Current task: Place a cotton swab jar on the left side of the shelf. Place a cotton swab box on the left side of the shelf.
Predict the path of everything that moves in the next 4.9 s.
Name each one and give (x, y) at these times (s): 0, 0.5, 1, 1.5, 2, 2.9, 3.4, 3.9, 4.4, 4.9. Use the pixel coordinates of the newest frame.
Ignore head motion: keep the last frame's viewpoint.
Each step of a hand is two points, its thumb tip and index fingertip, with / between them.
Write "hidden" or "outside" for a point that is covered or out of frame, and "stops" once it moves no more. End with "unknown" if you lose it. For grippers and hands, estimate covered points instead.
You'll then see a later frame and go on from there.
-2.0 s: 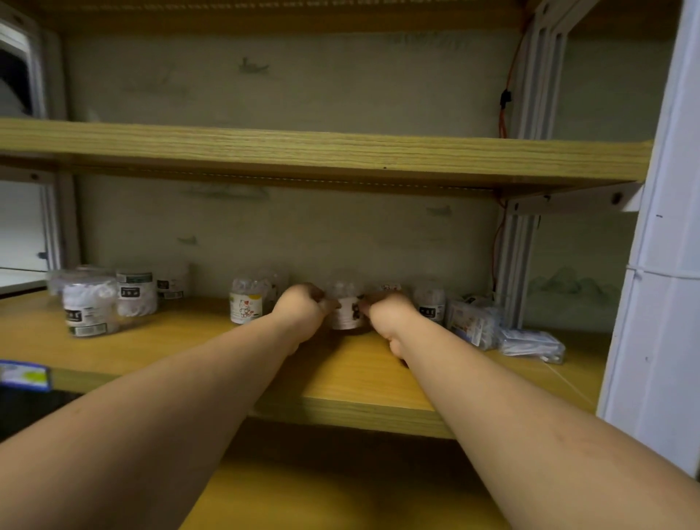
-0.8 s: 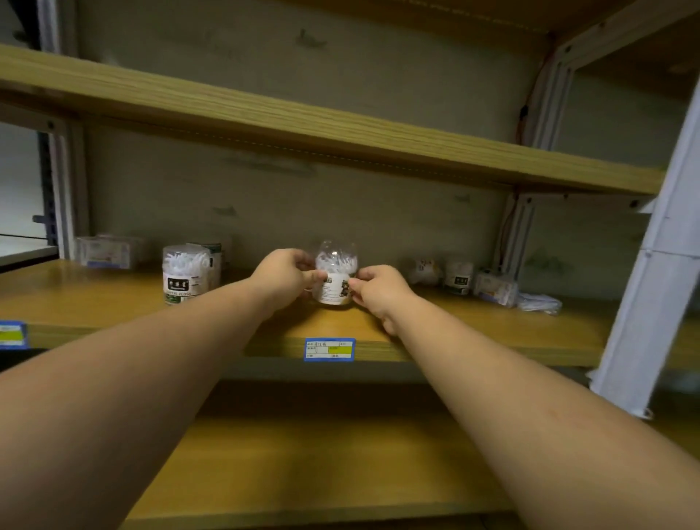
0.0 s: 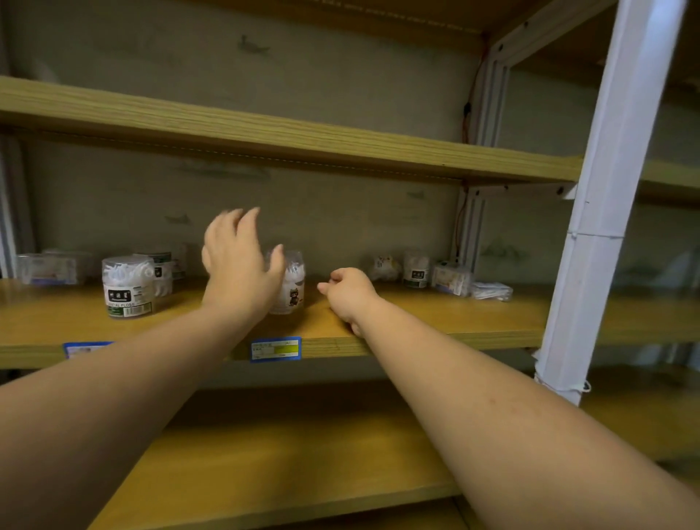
clear rectangular cotton swab box: (452, 279) (446, 276) (440, 274) (439, 275) (403, 266) (34, 220) (32, 274) (23, 278) stops
left hand: (280, 245)/(252, 206) (401, 287)/(404, 269) (433, 275)/(427, 269) (432, 266)/(428, 258) (393, 257)/(381, 246) outside outside outside (131, 202)/(148, 185) (394, 252)/(387, 234)
right hand: (321, 284)/(334, 272) (433, 266)/(440, 257) (463, 278)/(460, 273) (463, 263)/(459, 258) (432, 256)/(426, 251) (53, 221)/(70, 203) (32, 277)/(40, 267) (26, 283)/(35, 278) (150, 201)/(159, 180) (426, 249)/(426, 230)

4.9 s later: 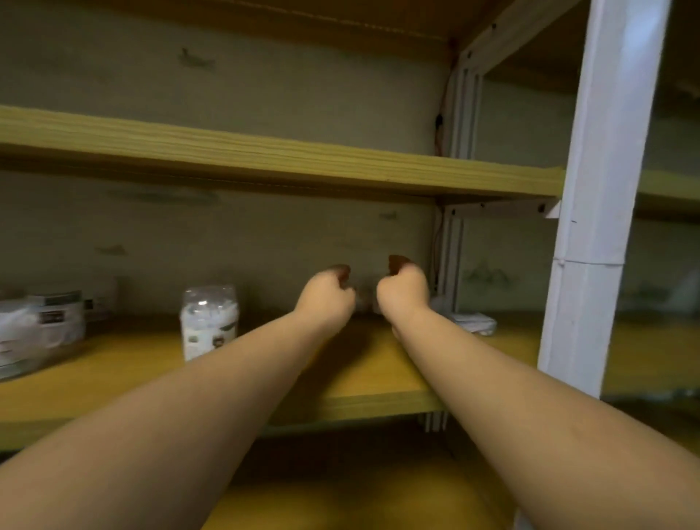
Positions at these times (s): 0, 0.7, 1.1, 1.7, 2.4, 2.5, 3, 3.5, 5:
cotton swab jar with black label: (391, 297) (394, 296) (367, 261) (98, 220) outside outside (13, 343) (24, 336) (24, 336)
clear rectangular cotton swab box: (472, 323) (472, 323) (472, 323) (472, 323) (472, 323) (472, 323) (472, 323) (472, 323) (398, 292)
left hand: (349, 284)/(344, 262) (387, 294)/(388, 295) (366, 256)/(352, 251) (69, 221)/(61, 217) outside outside outside (104, 270)/(108, 238) (396, 298)/(391, 301)
right hand: (391, 279)/(393, 256) (413, 307)/(407, 318) (384, 261)/(372, 264) (106, 217)/(118, 221) outside outside outside/(19, 349) (122, 301)/(118, 297) (428, 274)/(420, 259)

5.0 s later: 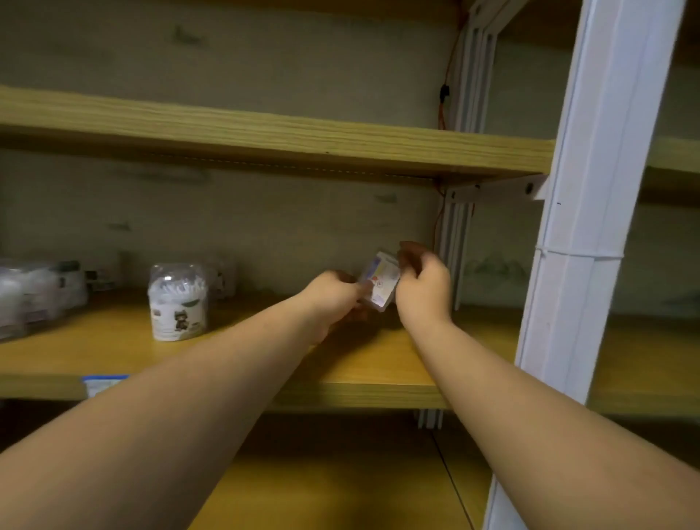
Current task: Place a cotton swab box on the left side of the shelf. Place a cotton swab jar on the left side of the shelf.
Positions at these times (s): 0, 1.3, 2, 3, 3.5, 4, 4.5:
clear rectangular cotton swab box: (381, 280) outside outside hidden hidden hidden outside
cotton swab jar with heart label: (341, 286) (341, 286) (341, 286) (341, 286) (343, 279) (335, 265) (280, 237)
left hand: (369, 286)/(368, 289) outside outside (316, 253)/(317, 230) (353, 287)/(338, 272) (332, 255)/(327, 265) (268, 225)/(267, 242)
right hand: (407, 262)/(401, 245) outside outside (352, 255)/(355, 254) (358, 283)/(350, 275) (347, 254)/(344, 257) (292, 229)/(287, 228)

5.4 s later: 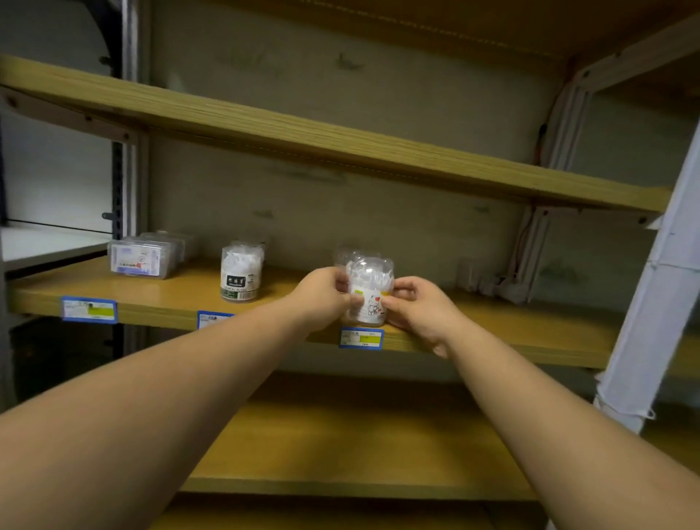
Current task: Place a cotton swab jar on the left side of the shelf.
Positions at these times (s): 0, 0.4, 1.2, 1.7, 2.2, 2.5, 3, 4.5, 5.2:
cotton swab jar with black label: (511, 290) (511, 290) (511, 290) (507, 286) (503, 283) (504, 283) (517, 249) (314, 222) (251, 248)
left hand: (362, 298)/(356, 287) (364, 298)/(358, 285) (369, 304)/(350, 276) (481, 280)/(472, 256) (503, 285)/(490, 272) (500, 281)/(504, 285) (514, 245)/(489, 237) (301, 221)/(309, 219) (232, 244)/(240, 240)
right hand: (381, 300)/(383, 288) (379, 298)/(382, 285) (381, 304)/(390, 280) (484, 281)/(494, 274) (520, 280)/(526, 286) (516, 280)/(511, 283) (537, 258)/(537, 255) (329, 219)/(335, 208) (269, 257)/(271, 233)

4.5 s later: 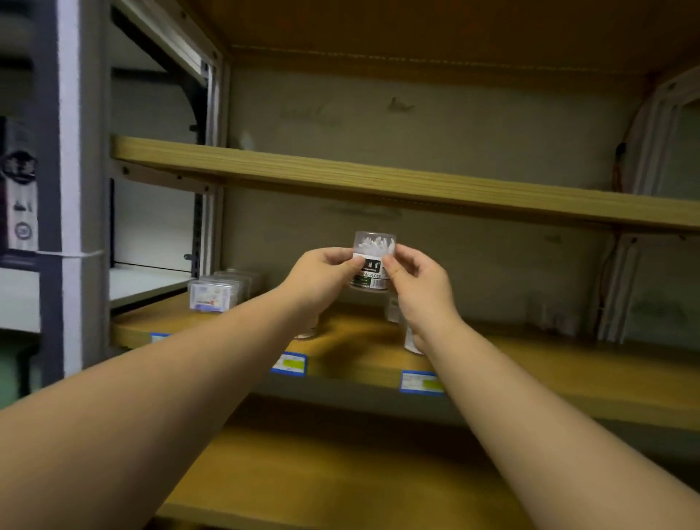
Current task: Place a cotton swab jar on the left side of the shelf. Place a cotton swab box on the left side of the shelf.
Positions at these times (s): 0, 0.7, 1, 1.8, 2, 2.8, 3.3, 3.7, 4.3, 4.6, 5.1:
cotton swab jar with black label: (372, 261) (309, 289) (286, 311) (295, 316) (293, 316) (301, 317) stops
clear rectangular cotton swab box: (567, 322) (567, 322) (567, 322) (567, 322) (567, 322) hidden hidden hidden (594, 295) (596, 289) (396, 251)
left hand: (360, 261)/(367, 259) (295, 285)/(302, 280) (271, 312)/(280, 307) (282, 324)/(287, 313) (294, 323)/(284, 296) (562, 310)/(542, 290) (559, 313)/(540, 304) (563, 324)/(556, 316) (536, 276)/(528, 272) (550, 275)/(547, 275) (364, 242)/(368, 233)
right hand: (387, 258)/(393, 246) (329, 296)/(330, 273) (305, 318)/(308, 295) (308, 323)/(308, 312) (315, 325)/(329, 303) (597, 307)/(593, 299) (564, 305)/(566, 312) (580, 317)/(578, 319) (600, 300)/(589, 289) (600, 286)/(595, 271) (428, 247)/(427, 228)

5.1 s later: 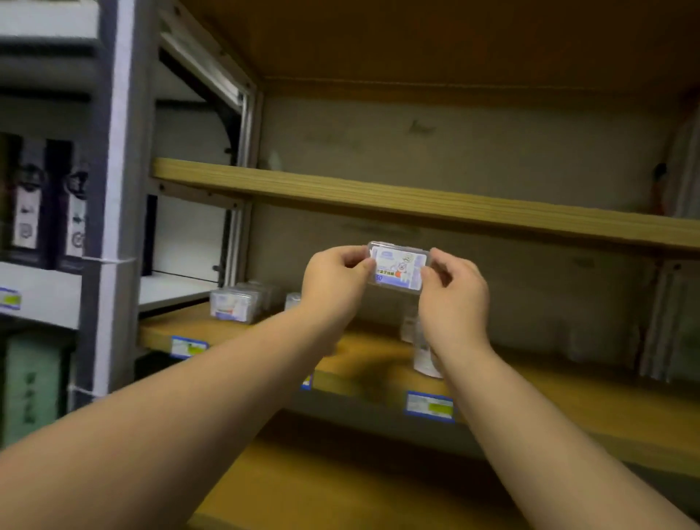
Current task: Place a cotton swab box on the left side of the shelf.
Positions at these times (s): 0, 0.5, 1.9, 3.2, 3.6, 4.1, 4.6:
clear rectangular cotton swab box: (397, 268) (219, 286) (217, 312) stops
clear rectangular cotton swab box: (575, 343) (575, 343) (575, 343) (580, 344) (572, 325) (565, 308) (459, 262)
left hand: (370, 258)/(375, 249) (201, 281)/(211, 272) (340, 250)/(341, 233) (584, 352)/(585, 341) (568, 319)/(548, 313) (572, 309)/(550, 292) (437, 250)/(429, 244)
right hand: (434, 265)/(435, 247) (252, 286)/(257, 274) (357, 261)/(366, 236) (584, 334)/(583, 344) (603, 327)/(586, 318) (592, 292)/(575, 304) (481, 255)/(480, 245)

